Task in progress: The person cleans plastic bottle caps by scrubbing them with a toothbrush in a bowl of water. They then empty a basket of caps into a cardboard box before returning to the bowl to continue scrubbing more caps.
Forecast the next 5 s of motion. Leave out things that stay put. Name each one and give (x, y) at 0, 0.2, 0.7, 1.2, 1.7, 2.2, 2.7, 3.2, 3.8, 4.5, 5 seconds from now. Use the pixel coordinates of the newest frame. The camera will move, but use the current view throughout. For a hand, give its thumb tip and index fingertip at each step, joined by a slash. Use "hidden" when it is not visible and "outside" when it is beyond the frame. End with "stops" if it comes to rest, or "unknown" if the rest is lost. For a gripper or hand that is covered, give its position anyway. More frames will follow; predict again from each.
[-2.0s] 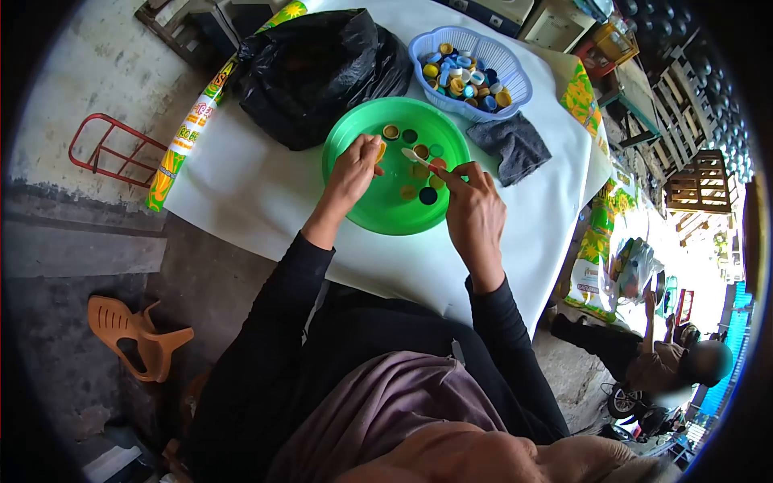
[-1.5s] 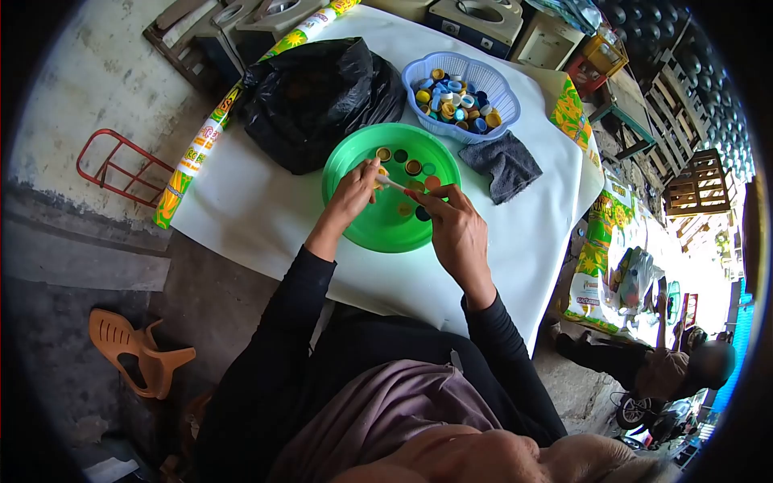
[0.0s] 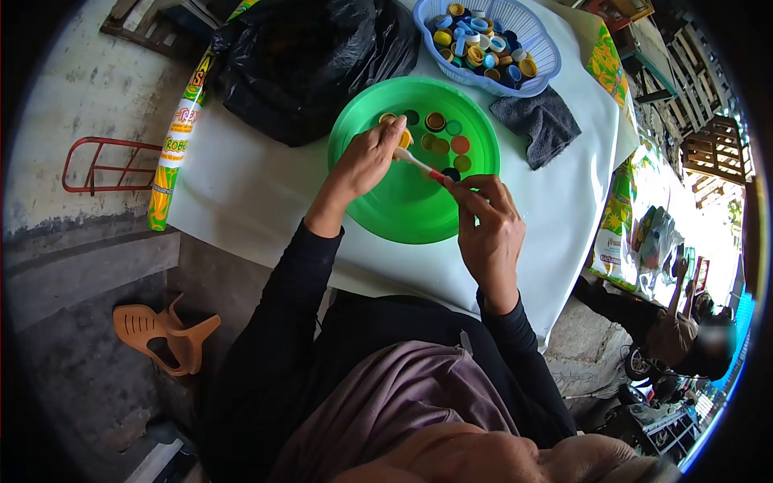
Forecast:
red and white toothbrush: (430, 171) (436, 174) (472, 203) (462, 207) (471, 206) (476, 210) (488, 200) (552, 83) (564, 48) (541, 45) (560, 87)
yellow bottle cap: (402, 139) (400, 141) (393, 146) (410, 143) (484, 43) (482, 29) stops
light blue plastic basket: (487, 41) (487, 41) (487, 41) (487, 41) (487, 41) (487, 41) (487, 41) (487, 41) (504, 31) (481, 30) (481, 39)
left hand: (400, 118)/(408, 138) (413, 135)/(408, 134) (408, 162)/(408, 140) (429, 164)/(431, 147) (506, 59)/(515, 33) (411, 130)/(412, 112) (397, 148)/(395, 121) (390, 154)/(387, 135) (431, 114)/(430, 102) (379, 135)/(378, 125) (393, 152)/(389, 138)
right hand: (462, 203)/(449, 181) (469, 207)/(454, 184) (498, 234)/(491, 218) (490, 238)/(480, 218) (494, 233)/(489, 220) (498, 236)/(494, 224) (509, 227)/(508, 214) (538, 97)/(557, 97) (555, 66)/(542, 81) (530, 62)/(518, 76) (551, 85)/(527, 94)

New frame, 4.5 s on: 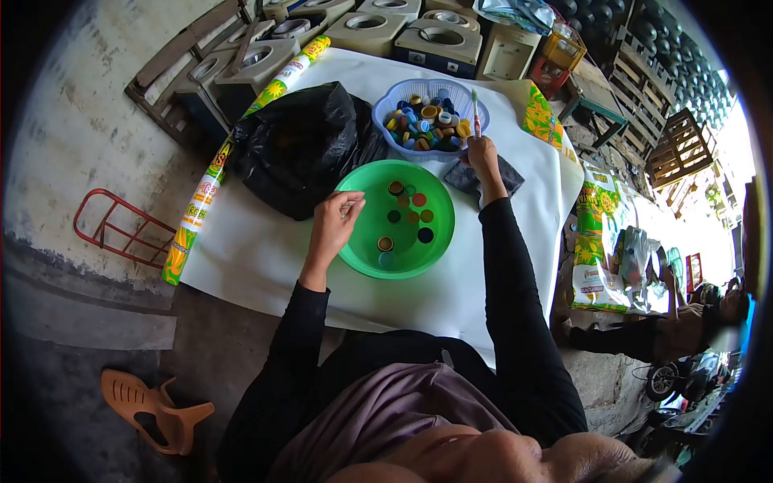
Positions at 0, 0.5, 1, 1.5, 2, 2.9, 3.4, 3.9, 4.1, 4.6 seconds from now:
red and white toothbrush: (476, 120) (497, 148) (469, 162) (429, 210) (395, 212) (403, 207) (407, 207) (402, 211) (417, 190) (429, 198)
green bottle cap: (394, 216) (394, 216) (394, 216) (372, 210) (365, 210) (363, 211) (365, 210) (363, 208) (364, 208) (386, 197)
left hand: (362, 200)/(361, 195) (374, 214)/(370, 205) (395, 209)/(394, 194) (382, 217)/(380, 202) (366, 219)/(369, 196) (372, 218)/(363, 203) (373, 216)/(363, 201) (370, 216)/(365, 199) (369, 215)/(368, 201) (391, 205)/(389, 189)
right hand: (470, 135)/(464, 149) (488, 148)/(474, 162) (472, 181)/(473, 186) (448, 228)/(447, 213) (423, 227)/(411, 215) (422, 219)/(416, 209) (423, 226)/(414, 213) (421, 221)/(413, 213) (435, 202)/(432, 195) (443, 215)/(440, 205)

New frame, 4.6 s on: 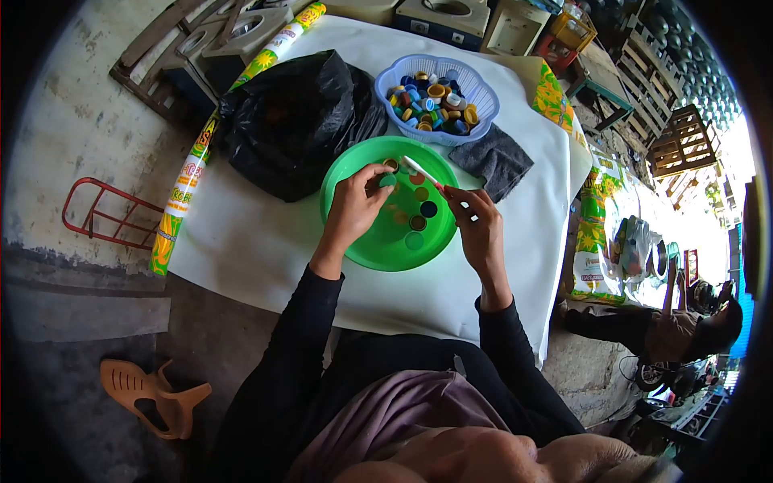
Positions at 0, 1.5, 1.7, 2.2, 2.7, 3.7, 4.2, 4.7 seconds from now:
red and white toothbrush: (435, 182) (410, 181) (405, 193) (413, 203) (414, 196) (408, 183) (405, 194) (406, 175)
green bottle cap: (386, 180) (362, 189) (364, 188) (369, 194) (374, 192) (363, 186) (369, 186) (363, 189)
left hand: (392, 188)/(390, 170) (371, 190)/(365, 179) (371, 191)/(366, 180) (377, 195)/(372, 186) (379, 197)/(376, 185) (371, 190)/(368, 181) stops
right hand: (450, 202)/(447, 190) (429, 198)/(423, 186) (424, 206)/(414, 195) (429, 215)/(417, 199) (436, 215)/(424, 203) (433, 201)/(422, 187) (429, 206)/(413, 194) (433, 197)/(422, 183)

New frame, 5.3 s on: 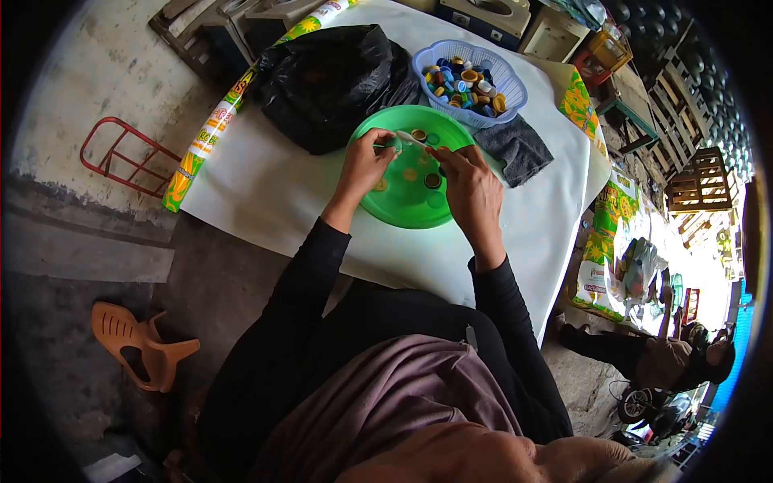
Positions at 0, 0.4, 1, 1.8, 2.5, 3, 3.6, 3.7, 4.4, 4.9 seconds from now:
red and white toothbrush: (426, 147) (426, 166) (431, 153) (452, 172) (468, 177) (495, 174) (472, 157) (472, 152) (452, 168) (452, 180)
green bottle cap: (391, 145) (392, 142) (393, 147) (408, 125) hidden hidden hidden hidden hidden hidden
left hand: (393, 148)/(394, 136) (396, 152)/(394, 136) (401, 153)/(395, 138) (419, 132)/(415, 118) (423, 147)/(430, 134) (421, 152)/(421, 143) (397, 150)/(399, 141) (397, 144)/(396, 134) (437, 94)/(418, 85) (439, 88)/(429, 86)
right hand: (446, 167)/(437, 157) (443, 175)/(434, 162) (451, 168)/(441, 159) (472, 189)/(462, 178) (484, 193)/(482, 186) (507, 192)/(507, 183) (492, 174)/(487, 163) (491, 174)/(483, 159) (466, 174)/(457, 168) (500, 133)/(506, 129)

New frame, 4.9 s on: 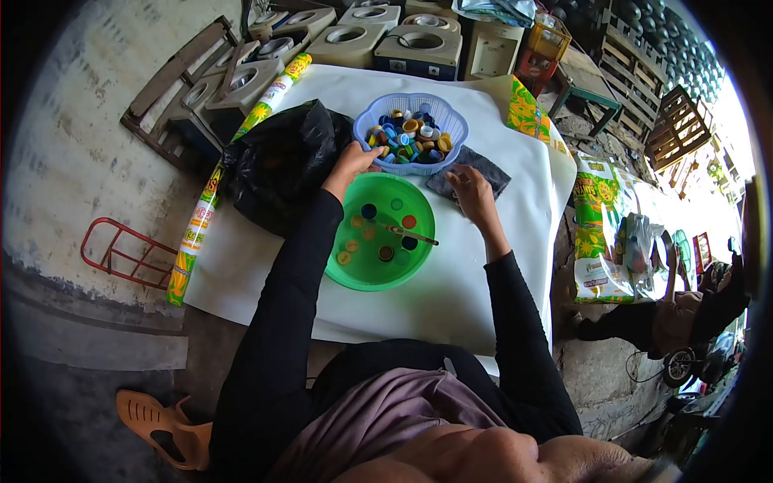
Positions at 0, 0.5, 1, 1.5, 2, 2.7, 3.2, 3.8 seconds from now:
light blue plastic basket: (411, 133) (436, 120) (431, 127) (449, 130) (504, 210) (495, 367) (470, 460) outside
left hand: (383, 147)/(376, 147) (396, 131)/(380, 131) (393, 134)/(385, 139) (399, 140)/(379, 130) (441, 199)/(427, 185) (442, 322)/(449, 298) (444, 423)/(476, 403) outside/(464, 481)
right hand: (444, 176)/(451, 169) (472, 139)/(475, 152) (468, 150)/(470, 163) (488, 167)/(492, 179) (525, 271)/(518, 276) (463, 430)/(466, 427) outside outside

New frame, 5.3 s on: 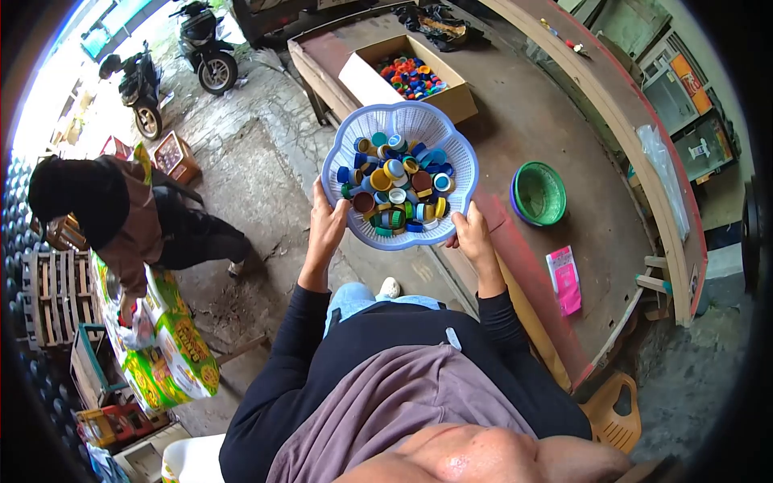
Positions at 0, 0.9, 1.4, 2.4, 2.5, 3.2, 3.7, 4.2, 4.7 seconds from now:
light blue plastic basket: (400, 175) (413, 47) (435, 53) (430, 63) (431, 62) (422, 35) (425, 44) (437, 48) (450, 66)
left hand: (342, 198)/(323, 172) (375, 45)/(377, 32) (399, 54)/(402, 57) (405, 71)/(407, 74) (406, 66)/(409, 69) (402, 61)/(407, 60) (403, 66)/(405, 61) (439, 77)/(445, 74) (430, 72)/(441, 64)
right hand: (453, 211)/(452, 207) (429, 77)/(434, 78) (447, 69)/(453, 71) (439, 80)/(460, 63) (443, 79)/(460, 63) (443, 58)/(453, 39) (441, 69)/(458, 51) (444, 77)/(463, 62) (452, 95)/(472, 84)

